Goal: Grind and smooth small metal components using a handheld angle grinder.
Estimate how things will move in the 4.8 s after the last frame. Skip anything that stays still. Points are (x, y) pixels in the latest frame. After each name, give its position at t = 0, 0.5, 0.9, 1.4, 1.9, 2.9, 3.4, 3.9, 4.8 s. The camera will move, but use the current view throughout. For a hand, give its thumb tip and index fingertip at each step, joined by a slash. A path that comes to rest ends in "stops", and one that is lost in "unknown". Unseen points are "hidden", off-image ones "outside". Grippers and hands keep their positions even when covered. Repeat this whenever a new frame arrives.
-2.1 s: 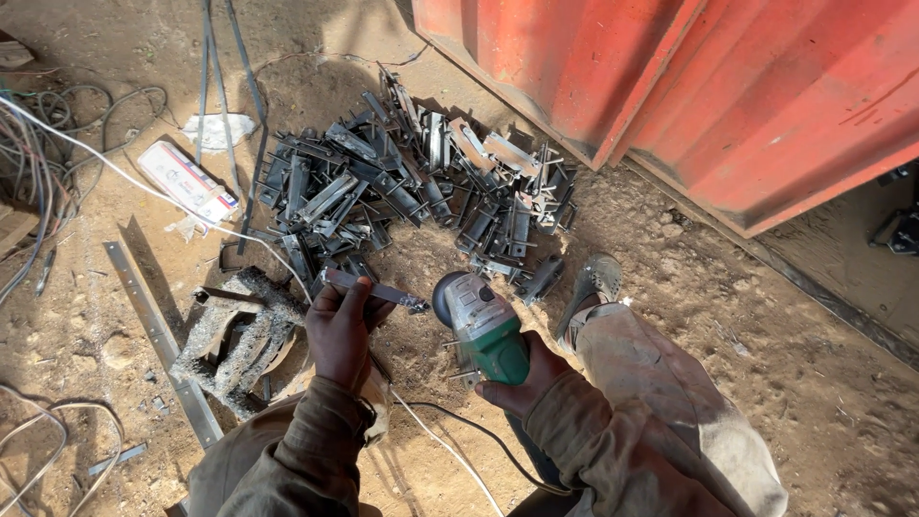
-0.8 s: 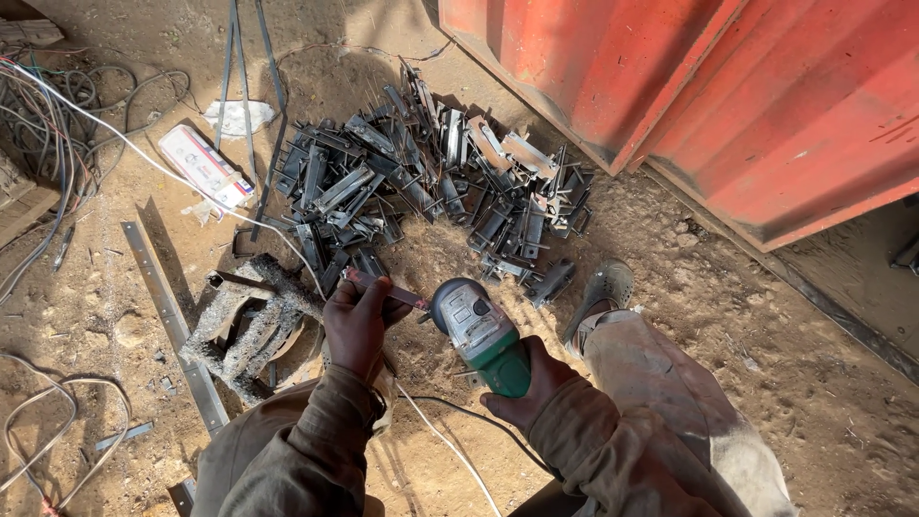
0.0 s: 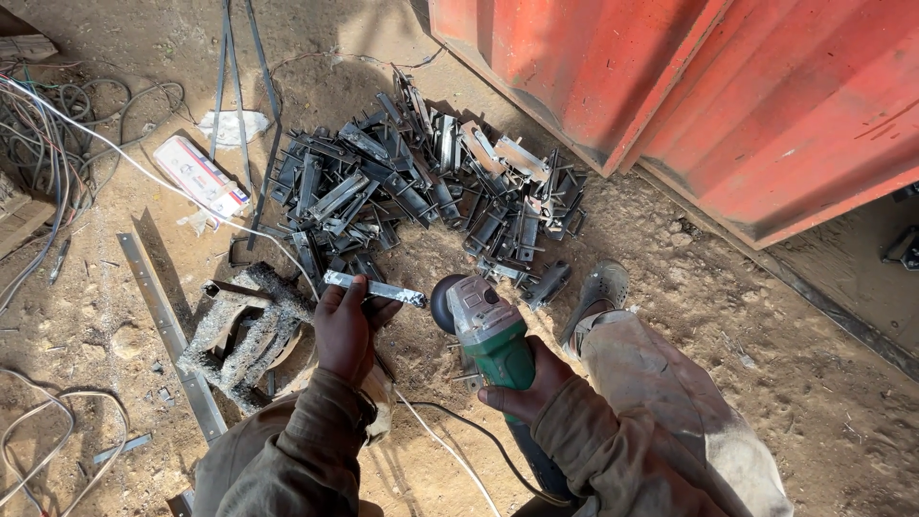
narrow metal strip with end pins: (375, 289) (377, 289) (381, 290) (376, 290) (385, 291) (411, 296) (399, 289) (391, 288) (385, 291)
left hand: (359, 280)/(370, 284) (363, 281)/(376, 288) (368, 281)/(378, 290) (364, 281)/(374, 288) (375, 282)/(382, 289) (401, 289)/(415, 291) (377, 277)/(395, 286) (367, 281)/(385, 287) (363, 282)/(378, 290)
right hand: (484, 392)/(503, 352) (481, 395)/(509, 352) (492, 385)/(521, 347) (479, 396)/(508, 355) (484, 390)/(514, 350) (482, 393)/(517, 354) (489, 383)/(519, 353) (482, 383)/(511, 354) (481, 391)/(511, 356)

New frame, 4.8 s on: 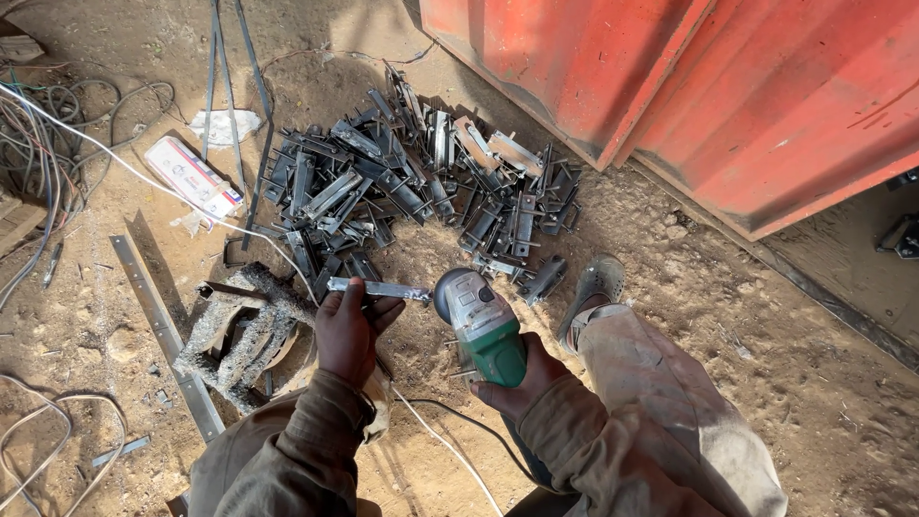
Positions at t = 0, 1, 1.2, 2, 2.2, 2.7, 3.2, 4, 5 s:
left hand: (356, 280)/(372, 288) (328, 269)/(339, 275) (328, 267)/(342, 277) (321, 269)/(340, 277) (327, 271)/(350, 282) (325, 272)/(346, 281) (334, 275)/(356, 287) (341, 271)/(356, 281) (365, 290)/(367, 284)

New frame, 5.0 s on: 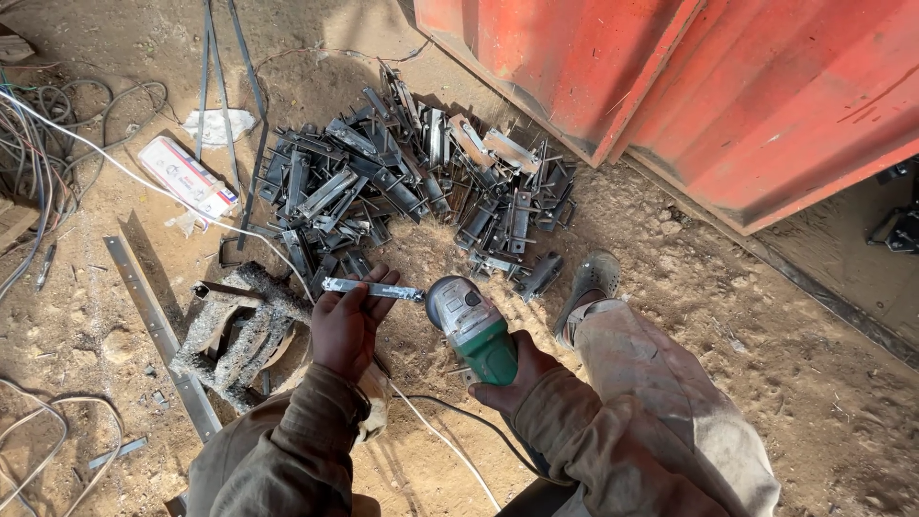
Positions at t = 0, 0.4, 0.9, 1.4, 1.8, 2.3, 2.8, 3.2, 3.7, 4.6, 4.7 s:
green angle grinder: (484, 342) (486, 338) (483, 342) (502, 329) (547, 302) (531, 323) (530, 312) (535, 300) (541, 309) (513, 337) (515, 336)
narrow metal strip with end pins: (372, 289) (376, 289) (380, 292) (386, 292) (416, 344) (450, 351) (457, 361) stops
left hand: (362, 287)/(363, 281) (367, 285)/(370, 282) (375, 286)/(375, 284) (383, 285)/(380, 276) (424, 331)/(413, 324) (442, 351)/(438, 339) (471, 392)/(467, 390) (540, 424)/(540, 399) (565, 447)/(550, 413) (567, 425)/(566, 399) (567, 426)/(561, 395)
right hand: (473, 387)/(501, 348) (474, 384)/(502, 344) (473, 389)/(504, 349) (489, 374)/(523, 335) (514, 339)/(553, 315) (512, 354)/(544, 325) (509, 342)/(537, 317) (512, 327)/(544, 305) (518, 332)/(546, 310) (498, 360)/(508, 343) (499, 357)/(511, 344)

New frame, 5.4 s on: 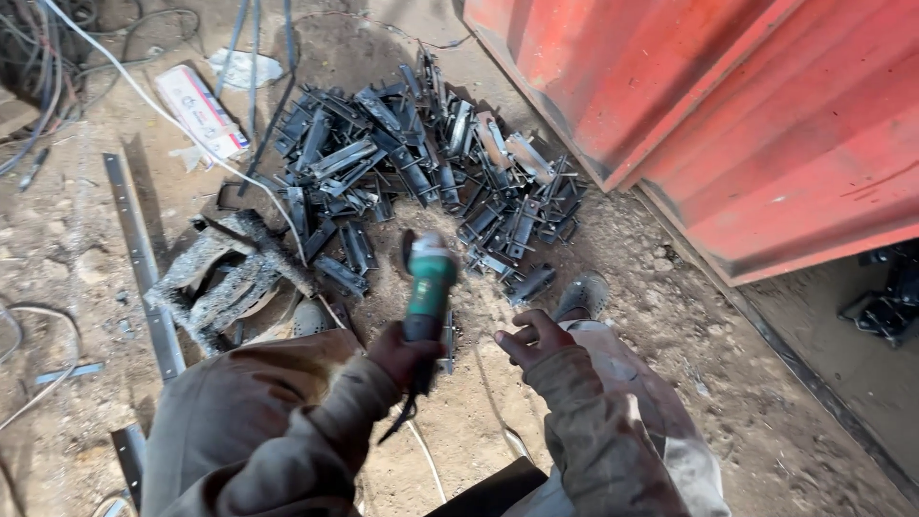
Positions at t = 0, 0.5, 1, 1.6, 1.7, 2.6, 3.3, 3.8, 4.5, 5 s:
green angle grinder: (427, 290) (361, 244) (343, 203) (386, 265) (396, 268) (409, 280) (413, 281) (426, 298) stops
narrow metal strip with end pins: (433, 348) (433, 348) (450, 326) (479, 289) (496, 283) (544, 319) (545, 322) (550, 346) (483, 359) (429, 369)
steel angle bracket with holes and pins: (448, 342) (448, 342) (456, 314) (468, 269) (485, 263) (522, 303) (523, 305) (542, 330) (547, 393) (417, 356)
left hand: (445, 349)/(426, 337) (383, 307)/(365, 305) (366, 304)/(346, 301) (401, 315)/(384, 312) (407, 316)/(385, 308) (403, 318)/(393, 303) (423, 316)/(401, 308) (514, 342)/(500, 337) (560, 385)/(551, 382) (399, 329)/(419, 340)
right hand: (499, 334)/(516, 323) (433, 346)/(448, 342) (427, 329)/(450, 333) (490, 287)/(496, 279) (480, 269)/(493, 253) (525, 305)/(522, 275) (525, 311)/(527, 290) (536, 328)/(547, 317) (576, 418)/(584, 400) (449, 370)/(455, 355)

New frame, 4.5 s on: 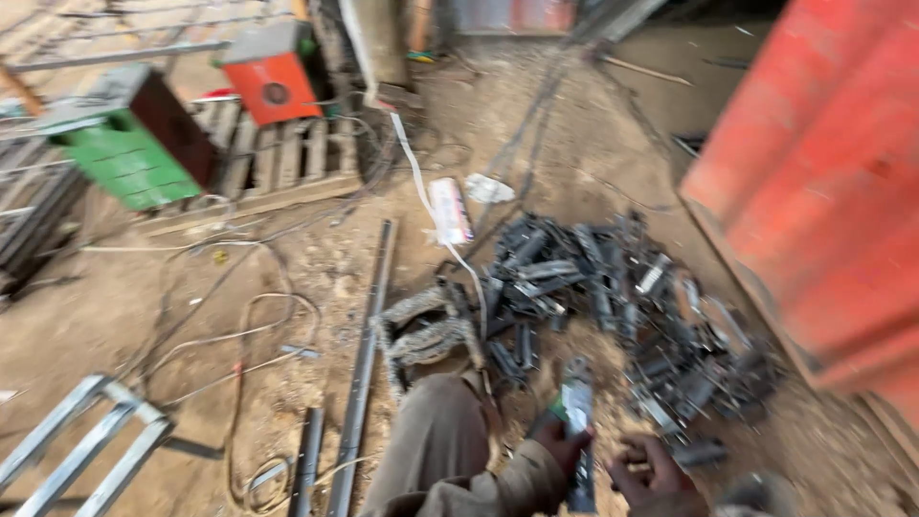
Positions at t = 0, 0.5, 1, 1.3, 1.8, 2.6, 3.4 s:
narrow metal strip with end pins: (514, 390) (477, 411) (489, 416) (496, 416) (508, 415) (535, 457) (517, 461)
steel angle bracket with holes and pins: (579, 438) (454, 391) (442, 403) (464, 412) (482, 414) (474, 424) (482, 426)
left hand: (591, 429)/(583, 426) (439, 366)/(457, 376) (435, 367)/(463, 370) (462, 381)/(464, 399) (477, 388)/(474, 378) (462, 378)/(475, 405) (468, 382)/(484, 409)
right hand: (607, 459)/(615, 442) (485, 403)/(490, 390) (474, 417)/(466, 399) (474, 420)/(465, 399) (508, 378)/(506, 387) (511, 387)/(516, 408) (508, 384)/(504, 397)

